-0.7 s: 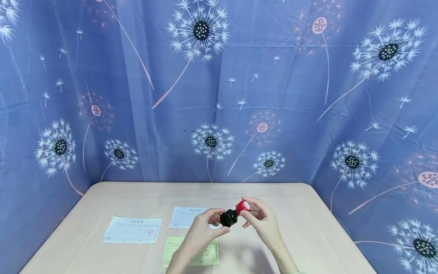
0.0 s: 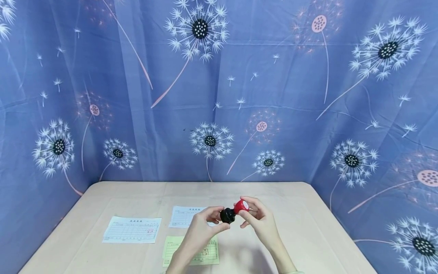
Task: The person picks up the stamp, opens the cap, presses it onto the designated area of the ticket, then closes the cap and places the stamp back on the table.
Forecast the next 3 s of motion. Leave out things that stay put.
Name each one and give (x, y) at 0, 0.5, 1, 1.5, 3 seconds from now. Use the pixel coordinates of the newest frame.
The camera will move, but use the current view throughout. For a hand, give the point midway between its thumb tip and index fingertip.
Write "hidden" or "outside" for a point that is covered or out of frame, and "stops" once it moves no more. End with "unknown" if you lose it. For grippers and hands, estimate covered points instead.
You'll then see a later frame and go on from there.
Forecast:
red and black stamp: (237, 209) (238, 208) (235, 209) (236, 208) (237, 218)
left hand: (230, 217) (229, 215) (228, 214) (227, 211) (217, 213)
right hand: (243, 205) (243, 206) (241, 207) (242, 207) (238, 214)

